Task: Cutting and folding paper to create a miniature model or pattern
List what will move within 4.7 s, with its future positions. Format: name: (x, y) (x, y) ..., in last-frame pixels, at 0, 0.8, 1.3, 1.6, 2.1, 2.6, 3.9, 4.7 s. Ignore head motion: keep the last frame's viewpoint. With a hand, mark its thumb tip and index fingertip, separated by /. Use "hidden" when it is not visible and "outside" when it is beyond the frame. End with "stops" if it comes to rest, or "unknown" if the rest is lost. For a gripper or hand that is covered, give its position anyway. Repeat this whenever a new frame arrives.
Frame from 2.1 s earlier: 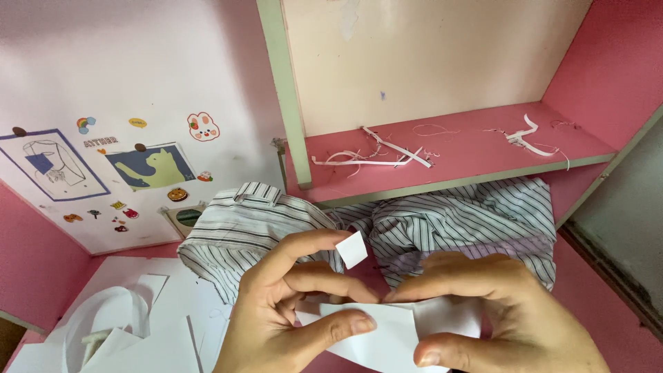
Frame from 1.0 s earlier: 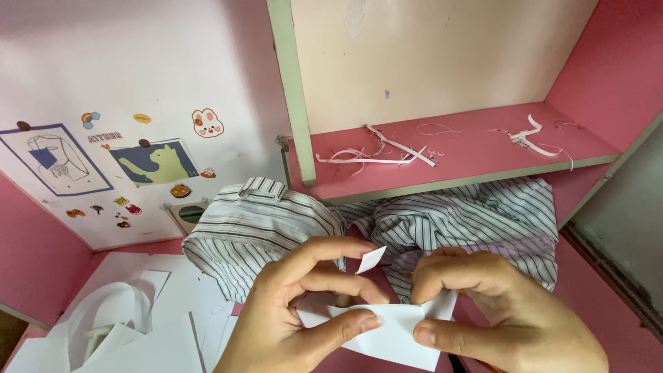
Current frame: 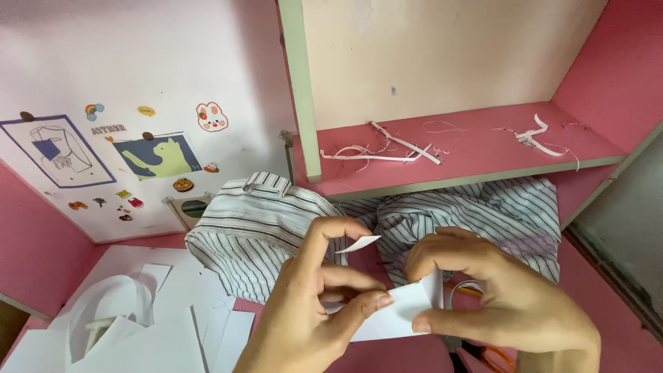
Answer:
folded white paper box: (394, 311) (413, 242) (404, 260) (405, 263) (386, 261) (446, 314) (391, 348) (391, 348)
orange-handled scissors: (482, 358) (482, 358) (482, 358) (482, 358) (482, 358) (482, 358) (471, 367) (430, 350)
white double-sided tape piece: (359, 245) hidden hidden (378, 306) (366, 267) (361, 227) (390, 268) (368, 245)
left hand: (388, 295)/(367, 242) (427, 304)/(377, 276) (448, 317)/(390, 302) (391, 325)/(406, 295) (374, 286)/(351, 273) (341, 261)/(362, 220) (386, 276)/(396, 265) (359, 261)/(329, 221)
right hand: (406, 326)/(416, 301) (559, 253)/(443, 165) (555, 275)/(420, 214) (547, 261)/(412, 238) (441, 257)/(369, 230) (429, 243)/(408, 241) (467, 370)/(467, 330) outside/(415, 308)

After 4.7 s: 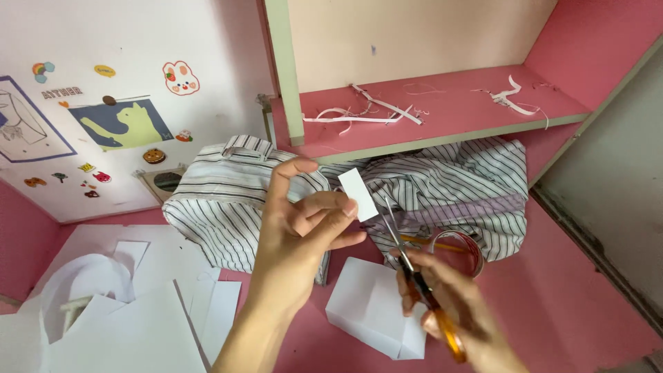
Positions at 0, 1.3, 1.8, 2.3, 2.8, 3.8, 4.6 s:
orange-handled scissors: (420, 285) (389, 274) (391, 277) (454, 256) (484, 259) (472, 265) (439, 292)
white double-sided tape piece: (357, 194) (359, 200) (356, 203) (369, 202) (391, 179) (377, 160) (377, 161)
narrow white tape strip: hidden hidden hidden (452, 178) (479, 188) (459, 199) (410, 244)
left hand: (350, 209)/(318, 174) (354, 212)/(314, 191) (353, 210)/(310, 196) (368, 211)/(330, 202) (383, 172)/(370, 189) (376, 160)/(362, 176) (398, 221)/(397, 227)
right hand: (424, 314)/(401, 257) (383, 308)/(378, 248) (386, 303)/(388, 251) (436, 282)/(454, 228) (460, 279)/(477, 235) (451, 285)/(460, 243) (434, 318)/(428, 264)

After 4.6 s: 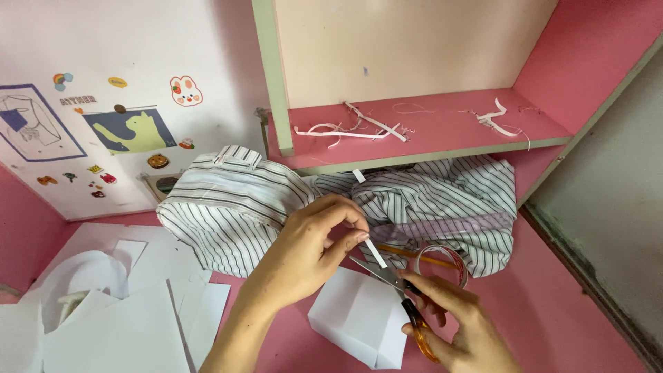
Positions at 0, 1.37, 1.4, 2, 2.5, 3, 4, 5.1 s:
folded white paper box: (359, 316) (351, 312) (352, 312) (401, 190) (367, 257) (369, 265) (379, 312) (377, 311)
narrow white tape strip: (375, 252) (296, 187) (295, 189) (255, 135) (240, 121) (289, 128) (341, 275) (338, 283)
left hand: (365, 230)/(364, 236) (291, 199)/(280, 198) (292, 201)/(280, 200) (370, 266)/(268, 158) (320, 226)/(251, 145) (310, 211)/(284, 163) (323, 265)/(322, 275) (321, 271)/(327, 273)
right hand: (404, 327)/(401, 274) (359, 356)/(337, 274) (359, 349)/(339, 272) (383, 215)/(442, 149) (354, 237)/(345, 185) (348, 222)/(363, 234) (337, 241)/(337, 262) (334, 250)/(322, 268)

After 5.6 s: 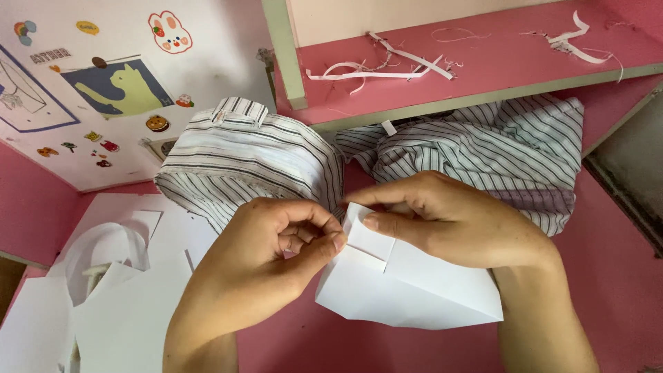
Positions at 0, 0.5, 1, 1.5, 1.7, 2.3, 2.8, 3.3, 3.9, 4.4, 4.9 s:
folded white paper box: (407, 280) (403, 281) (400, 281) (400, 283) (399, 283) (394, 264) (390, 251) (383, 253) (386, 250) (392, 256) (384, 248)
narrow white tape strip: (365, 258) (355, 249) (356, 254) (355, 258) (352, 255) (346, 238) (355, 215) (359, 214) (357, 216) (355, 221) (360, 224)
left hand: (345, 242)/(346, 250) (335, 237)/(341, 247) (332, 240)/(342, 246) (331, 244)/(343, 246) (329, 242)/(343, 250) (328, 219)/(331, 225) (341, 210)/(355, 194) (343, 204)/(351, 206) (338, 202)/(350, 204) (335, 202)/(347, 206) (351, 214)/(318, 117)
right hand: (357, 222)/(333, 228) (366, 253)/(331, 187) (366, 247)/(330, 188) (366, 252)/(328, 203) (364, 269)/(325, 202) (362, 253)/(352, 179) (370, 235)/(362, 176) (365, 211)/(356, 202) (365, 217)/(373, 223) (364, 221)/(356, 214) (365, 223)/(384, 192)

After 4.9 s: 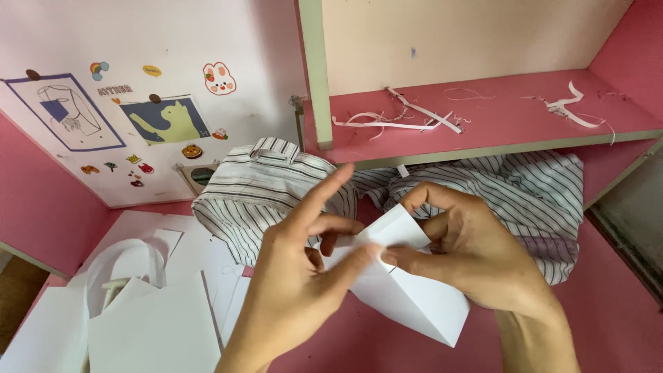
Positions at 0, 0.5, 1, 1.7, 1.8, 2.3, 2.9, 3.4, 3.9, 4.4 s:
folded white paper box: (402, 280) (389, 266) (394, 279) (437, 273) (446, 279) (430, 269) (427, 273) (407, 271) (422, 257) (501, 220)
narrow white tape strip: (381, 257) (378, 251) (375, 245) (414, 227) (419, 229) (407, 225) (399, 223) (378, 216) (367, 212) hidden
left hand: (376, 247)/(351, 164) (373, 246)/(372, 205) (348, 221)/(337, 186) (410, 260)/(403, 238) (412, 263)/(409, 241) (389, 260)/(400, 235) (395, 254)/(392, 234) (369, 238)/(374, 235) (345, 229)/(346, 220) (351, 138)/(365, 139)
right hand: (384, 257)/(402, 230) (375, 268)/(378, 246) (388, 248)/(376, 241) (432, 253)/(433, 201) (432, 259)/(426, 218) (416, 259)/(414, 234) (413, 242)/(412, 245) (406, 225)/(438, 264) (422, 219)/(407, 220) (519, 170)/(504, 160)

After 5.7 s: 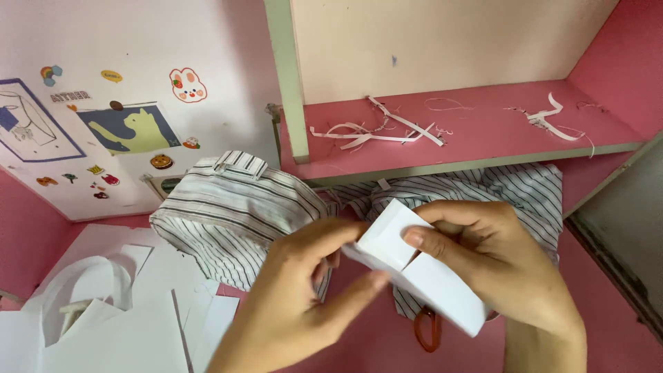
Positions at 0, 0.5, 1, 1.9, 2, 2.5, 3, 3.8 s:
folded white paper box: (420, 267) (398, 248) (407, 250) (386, 293) (387, 297) (388, 307) (389, 308) (376, 308)
left hand: (387, 273)/(383, 244) (345, 251)/(340, 252) (348, 251)/(356, 212) (369, 292)/(382, 265) (370, 296)/(383, 268) (374, 305)/(389, 279) (373, 298)/(382, 278) (384, 301)/(361, 311)
right hand: (405, 236)/(394, 241) (436, 262)/(432, 259) (452, 240)/(440, 220) (403, 264)/(394, 246) (400, 268)/(394, 250) (403, 277)/(400, 262) (396, 276)/(410, 273) (381, 258)/(389, 269)

